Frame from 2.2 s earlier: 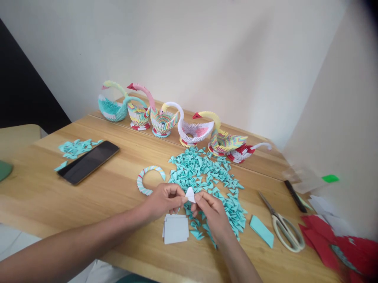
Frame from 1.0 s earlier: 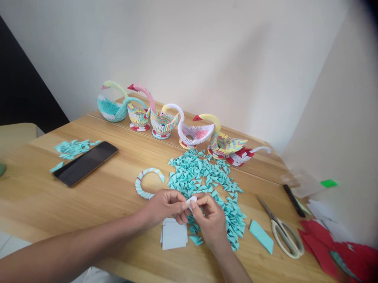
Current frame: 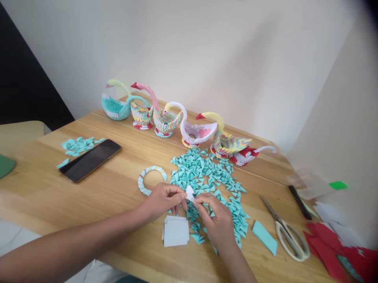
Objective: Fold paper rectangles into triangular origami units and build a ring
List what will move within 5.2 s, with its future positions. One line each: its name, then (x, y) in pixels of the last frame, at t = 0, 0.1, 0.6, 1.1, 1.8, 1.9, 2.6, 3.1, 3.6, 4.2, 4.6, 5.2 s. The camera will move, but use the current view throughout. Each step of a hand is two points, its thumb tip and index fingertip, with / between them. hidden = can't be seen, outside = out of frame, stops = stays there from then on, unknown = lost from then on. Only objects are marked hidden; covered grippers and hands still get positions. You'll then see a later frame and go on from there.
white folded paper unit: (190, 193) (189, 197) (190, 199) (191, 197) (190, 203) (191, 203) (188, 202) (189, 201) (188, 203) (186, 201) (185, 207) (188, 202)
left hand: (191, 196)/(185, 207) (190, 198)/(184, 208) (188, 202)/(185, 213) (192, 203)/(187, 212) (190, 210)/(184, 217) (191, 209)/(185, 216) (190, 197)/(185, 203) (192, 198)/(186, 204) (192, 199)/(186, 205) (191, 196)/(183, 202) (194, 203)/(184, 210) (191, 206)/(188, 209)

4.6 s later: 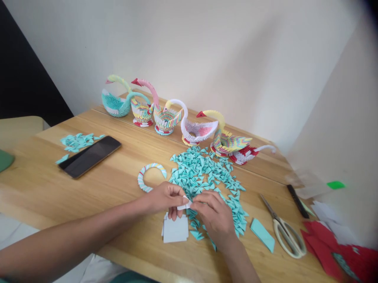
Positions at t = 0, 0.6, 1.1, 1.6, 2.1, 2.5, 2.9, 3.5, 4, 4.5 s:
white folded paper unit: (185, 204) (189, 199) (193, 198) (194, 205) (192, 204) (190, 204) (195, 203) (195, 205) (192, 202) (196, 202)
left hand: (194, 200)/(184, 207) (191, 203)/(188, 206) (191, 202)/(184, 209) (193, 211)/(193, 213) (192, 209)/(189, 213) (192, 206)/(185, 213) (191, 206)/(186, 206) (191, 206)/(191, 210) (190, 202)/(186, 207) (190, 206)/(184, 212)
right hand: (198, 204)/(189, 208) (194, 199)/(193, 196) (197, 196)/(191, 193) (196, 198)/(195, 208) (196, 199)/(195, 208) (195, 201)/(196, 211) (198, 196)/(200, 209) (197, 199)/(199, 213) (197, 197)/(195, 209) (192, 199)/(196, 211)

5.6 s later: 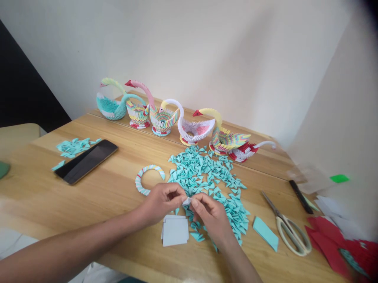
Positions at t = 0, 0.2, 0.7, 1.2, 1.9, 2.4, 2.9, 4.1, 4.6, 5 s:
left hand: (186, 197)/(183, 203) (186, 196)/(184, 202) (191, 197)/(184, 198) (190, 196)/(185, 200) (189, 196)/(185, 204) (192, 202)/(187, 197) (188, 201)/(187, 200) (188, 199)/(187, 195) (187, 200)/(188, 202) (186, 199)/(189, 200)
right hand: (192, 199)/(189, 207) (193, 197)/(189, 198) (193, 199)/(189, 197) (193, 199)/(188, 196) (192, 201)/(188, 200) (192, 200)/(188, 198) (192, 199)/(187, 195) (192, 200)/(189, 198) (191, 197)/(189, 196) (191, 198)/(187, 193)

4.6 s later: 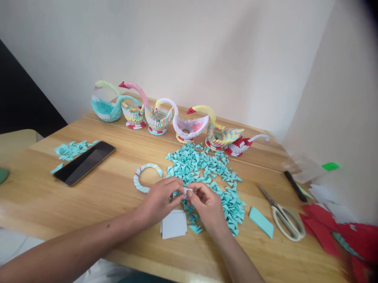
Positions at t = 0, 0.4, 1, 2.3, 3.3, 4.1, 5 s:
white folded paper unit: (188, 191) (187, 191) (187, 193) (184, 198) (185, 193) stops
left hand: (184, 194)/(185, 196) (183, 193)/(186, 194) (183, 193)/(186, 196) (186, 200)/(187, 187) (182, 195)/(189, 183) (181, 194)/(190, 181) (183, 189)/(186, 172)
right hand: (188, 190)/(187, 190) (188, 192)/(184, 188) (189, 191)/(185, 189) (189, 197)/(183, 201) (187, 193)/(185, 192) (186, 192)/(185, 191) (193, 190)/(191, 190)

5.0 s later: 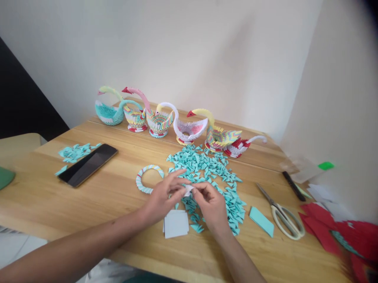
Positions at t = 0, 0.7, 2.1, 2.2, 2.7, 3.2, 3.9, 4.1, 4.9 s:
left hand: (184, 188)/(186, 172) (187, 191)/(192, 192) (187, 193)/(185, 195) (185, 193)/(184, 196) (186, 195)/(184, 201) (188, 193)/(184, 201) (187, 193)/(189, 195) (187, 195)/(192, 194) (186, 194)/(185, 200)
right hand: (193, 189)/(191, 189) (190, 192)/(185, 182) (188, 189)/(187, 192) (186, 191)/(186, 192) (189, 190)/(188, 195) (189, 191)/(187, 192) (193, 193)/(190, 192) (192, 194)/(191, 196) (190, 194)/(187, 196)

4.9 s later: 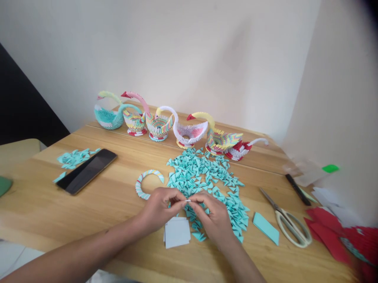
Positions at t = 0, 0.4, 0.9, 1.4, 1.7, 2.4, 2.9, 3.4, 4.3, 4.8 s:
white folded paper unit: (188, 201) (190, 199) (184, 206) (187, 213) (185, 212) (183, 211) (182, 211) (174, 192) (174, 191) (180, 200)
teal and white partial origami ring: (142, 176) (149, 179) (156, 183) (168, 207) (169, 206) (169, 202) (168, 202) (162, 182) (164, 188) (171, 197)
teal triangular origami unit: hidden hidden hidden hidden hidden hidden hidden hidden (194, 194) (188, 202)
left hand: (187, 201)/(186, 207) (162, 196)/(164, 188) (160, 197)/(162, 195) (176, 216)/(177, 213) (178, 216)/(178, 213) (179, 215)/(180, 210) (180, 217)/(181, 211) (172, 196)/(173, 192) (171, 194)/(173, 191) (174, 201)/(178, 201)
right hand: (191, 201)/(187, 203) (195, 198)/(193, 203) (189, 206)/(185, 208) (192, 211)/(185, 214) (191, 211)/(186, 214) (185, 210)/(183, 210) (182, 209)/(182, 212) (191, 197)/(186, 196) (191, 196)/(191, 195) (191, 203)/(189, 201)

